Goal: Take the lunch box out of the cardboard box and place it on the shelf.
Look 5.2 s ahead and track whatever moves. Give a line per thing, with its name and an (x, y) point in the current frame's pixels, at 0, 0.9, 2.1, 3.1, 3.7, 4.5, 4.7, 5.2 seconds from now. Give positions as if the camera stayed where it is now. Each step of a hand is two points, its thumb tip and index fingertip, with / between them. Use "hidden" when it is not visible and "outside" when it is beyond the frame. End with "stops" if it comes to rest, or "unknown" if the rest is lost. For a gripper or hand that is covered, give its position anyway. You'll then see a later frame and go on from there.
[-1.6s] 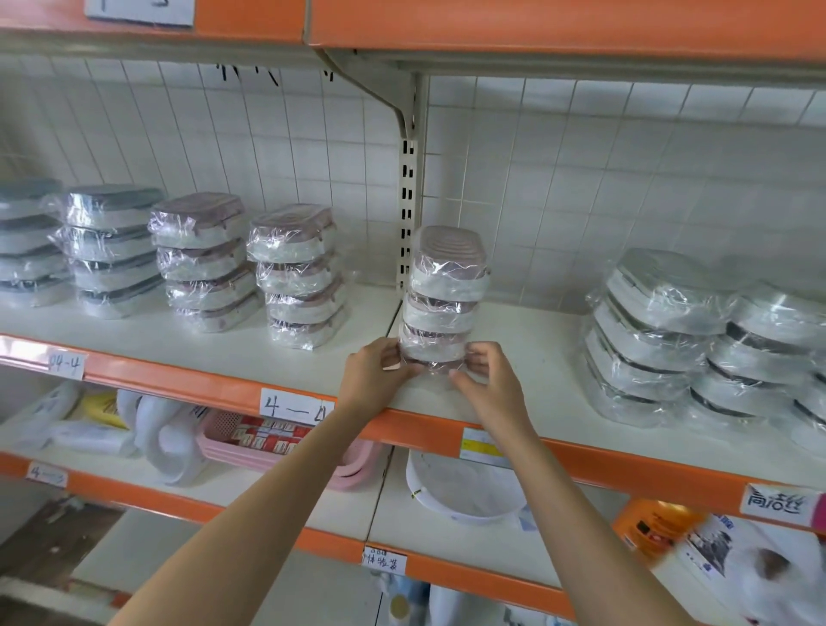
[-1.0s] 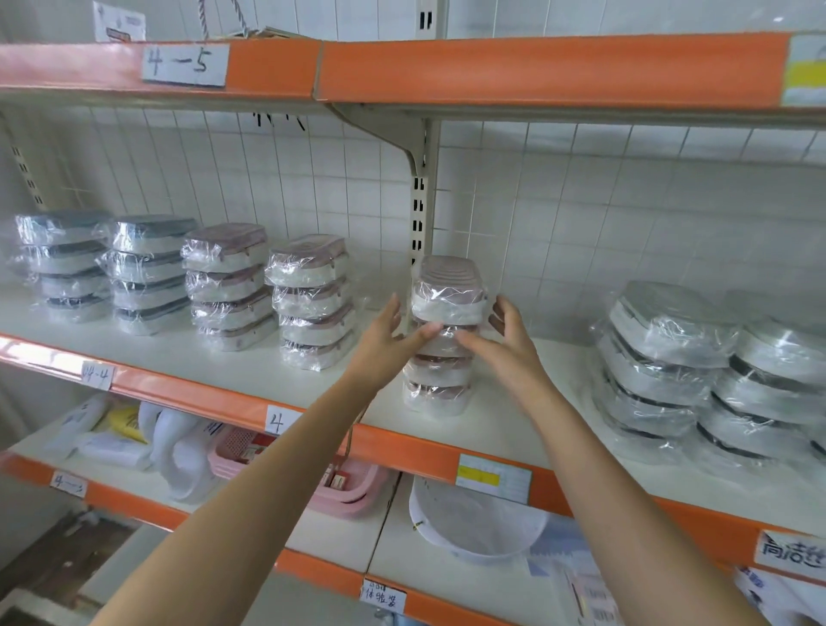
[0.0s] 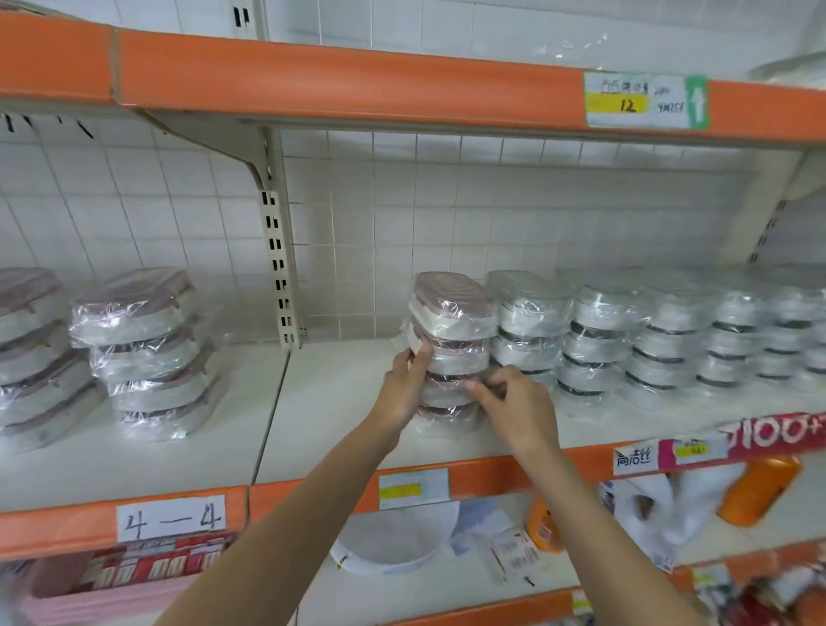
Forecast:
stack of pink-lidded lunch boxes: (148, 354) (141, 349) (194, 365) (375, 353) (383, 349) stops
stack of pink-lidded lunch boxes: (32, 358) (32, 358) (32, 358) (32, 358) (32, 358) (6, 362) outside outside
left hand: (432, 338)/(429, 349) (140, 407)/(123, 390) (151, 331)/(159, 300) (334, 329)/(340, 322) (16, 426)/(32, 435) outside outside outside
right hand: (468, 381)/(487, 386) (156, 411)/(193, 368) (180, 336)/(224, 293) (403, 354)/(410, 355) (162, 404)/(171, 391) (2, 428)/(43, 405) (5, 425)/(49, 400) outside/(21, 305)

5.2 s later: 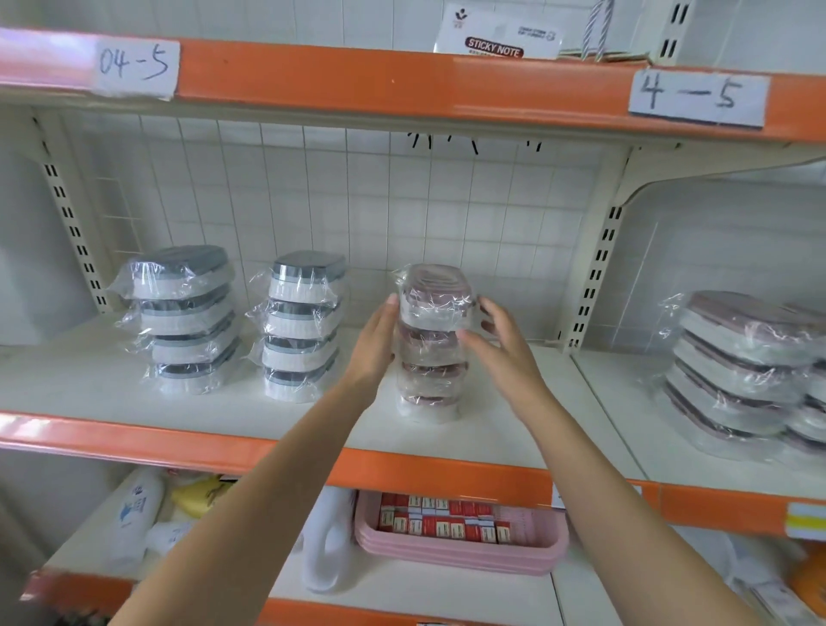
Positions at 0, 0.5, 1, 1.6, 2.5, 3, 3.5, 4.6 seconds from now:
stack of pink-lidded lunch boxes: (434, 342) (456, 346) (611, 367) (640, 362) (651, 364) stops
stack of blue-lidded lunch boxes: (303, 325) (303, 325) (303, 325) (303, 325) (303, 325) (353, 334) (409, 343) (422, 349)
left hand: (401, 295)/(410, 297) (426, 319)/(442, 332) (602, 339)/(589, 341) (614, 372)/(609, 378) (261, 344)/(249, 343) (324, 388)/(309, 362) (399, 372)/(374, 317) (403, 289)/(406, 297)
right hand: (456, 329)/(474, 295) (480, 343)/(484, 324) (661, 365)/(657, 356) (696, 398)/(700, 388) (314, 378)/(332, 354) (345, 383)/(363, 360) (406, 362)/(434, 323) (440, 330)/(454, 296)

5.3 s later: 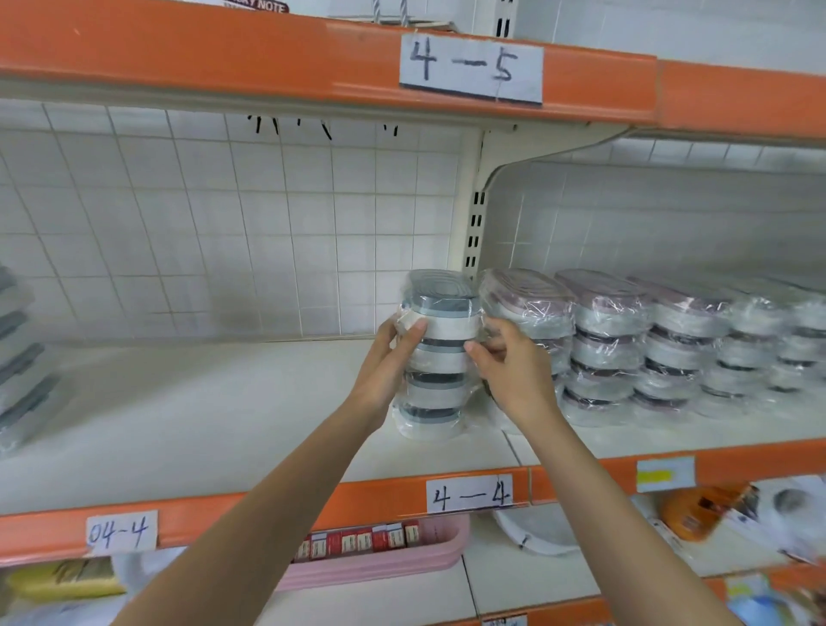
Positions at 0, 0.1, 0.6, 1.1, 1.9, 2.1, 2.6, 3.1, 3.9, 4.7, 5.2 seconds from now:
stack of blue-lidded lunch boxes: (439, 352) (440, 352) (455, 346) stops
stack of blue-lidded lunch boxes: (21, 361) (21, 361) (21, 361) (21, 361) (62, 348) (120, 354) (314, 348) (344, 346) (350, 351) (350, 349) (369, 347)
left hand: (424, 319)/(418, 308) (430, 318)/(420, 308) (413, 338)/(407, 342) (134, 422)/(142, 438) outside (43, 440)/(28, 416) (289, 423)/(270, 388) (334, 414)/(318, 400) (350, 378)/(319, 336) (359, 391)/(326, 341) (340, 397)/(308, 368)
right hand: (468, 340)/(481, 316) (473, 338)/(483, 315) (494, 383)/(501, 379) (243, 418)/(247, 399) outside/(19, 385) (53, 429)/(87, 388) (307, 405)/(323, 376) (363, 404)/(371, 374) (361, 365)/(378, 334) (410, 354)/(425, 345) (401, 393)/(410, 388)

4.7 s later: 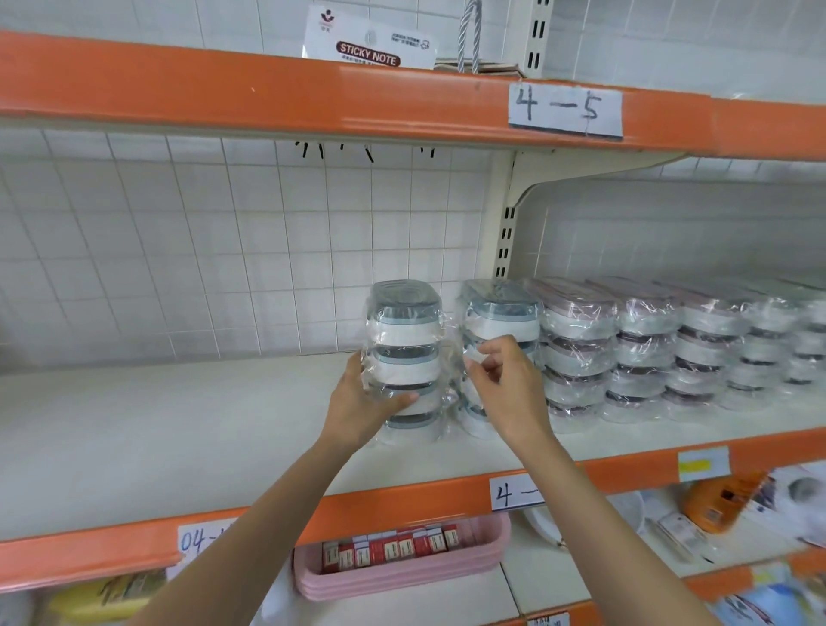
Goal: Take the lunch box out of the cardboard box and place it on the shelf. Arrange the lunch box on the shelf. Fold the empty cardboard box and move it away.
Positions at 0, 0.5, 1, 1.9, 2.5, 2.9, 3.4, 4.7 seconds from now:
stack of blue-lidded lunch boxes: (405, 358) (425, 355) (425, 355) hidden hidden hidden hidden hidden
left hand: (421, 396)/(380, 350) (401, 403)/(364, 377) outside unknown
right hand: (468, 360)/(478, 350) (461, 397)/(470, 391) (334, 554)/(324, 551) unknown

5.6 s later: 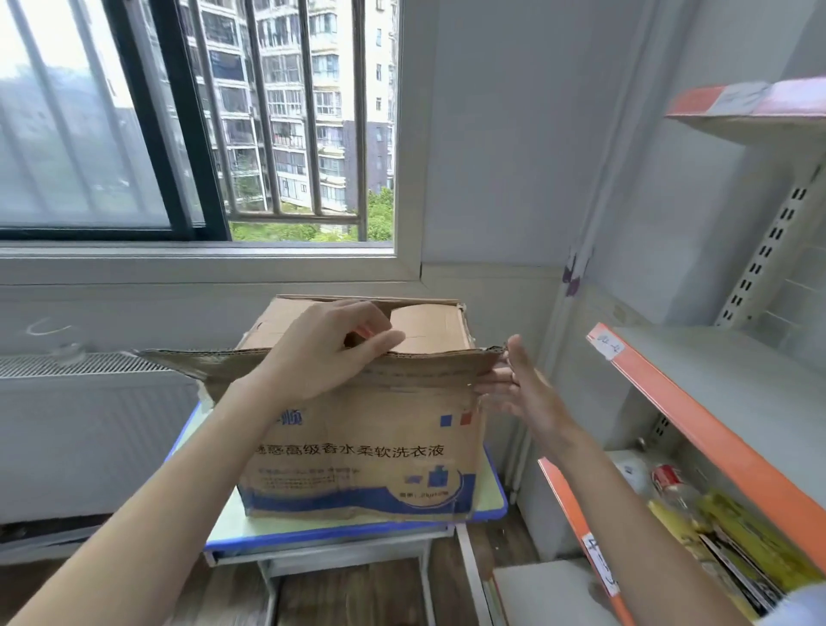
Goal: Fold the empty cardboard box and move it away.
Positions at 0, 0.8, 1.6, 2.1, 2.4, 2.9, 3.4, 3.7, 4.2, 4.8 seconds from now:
brown cardboard box: (359, 407) (362, 382) (358, 353) (371, 367) (375, 384) (382, 389) (374, 400) (360, 446) outside hidden
left hand: (405, 336)/(392, 335) (402, 336)/(396, 331) (387, 304)/(379, 288) (403, 290)/(391, 304) (393, 340)/(371, 331) (331, 369)/(315, 368) (305, 350)/(269, 359) (311, 365)/(306, 347) (404, 511)/(429, 458) unknown
right hand: (514, 337)/(470, 349) (453, 326)/(464, 321) (440, 292)/(463, 271) (447, 280)/(444, 302) (418, 323)/(417, 314) (398, 325)/(415, 303) (399, 345)/(438, 340) (417, 388)/(458, 399) outside unknown

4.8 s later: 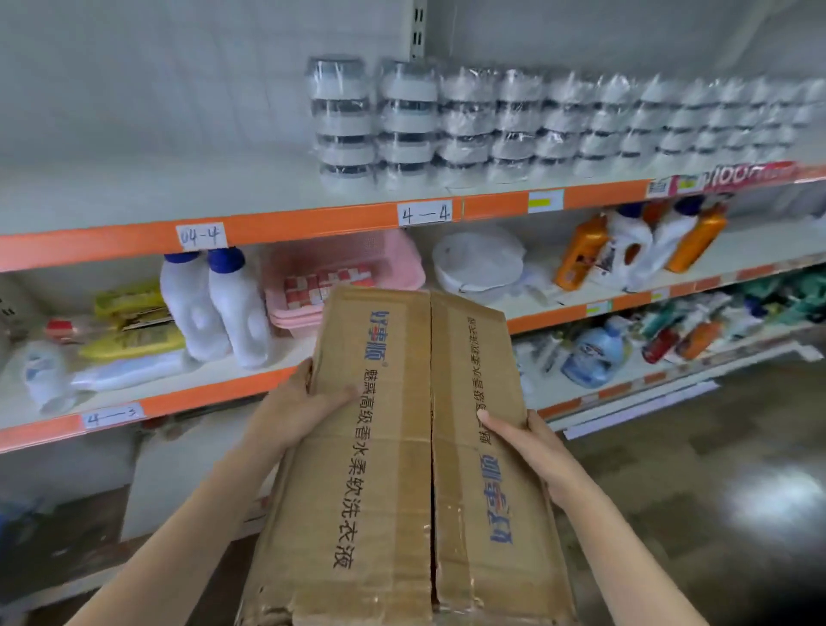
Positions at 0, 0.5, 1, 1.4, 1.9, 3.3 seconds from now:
brown cardboard box: (413, 458) (611, 404) (821, 366) outside outside outside
left hand: (368, 387)/(339, 366) (591, 333)/(582, 315) outside/(807, 293) outside outside outside
right hand: (477, 415)/(491, 408) (689, 394)/(694, 422) outside outside outside outside

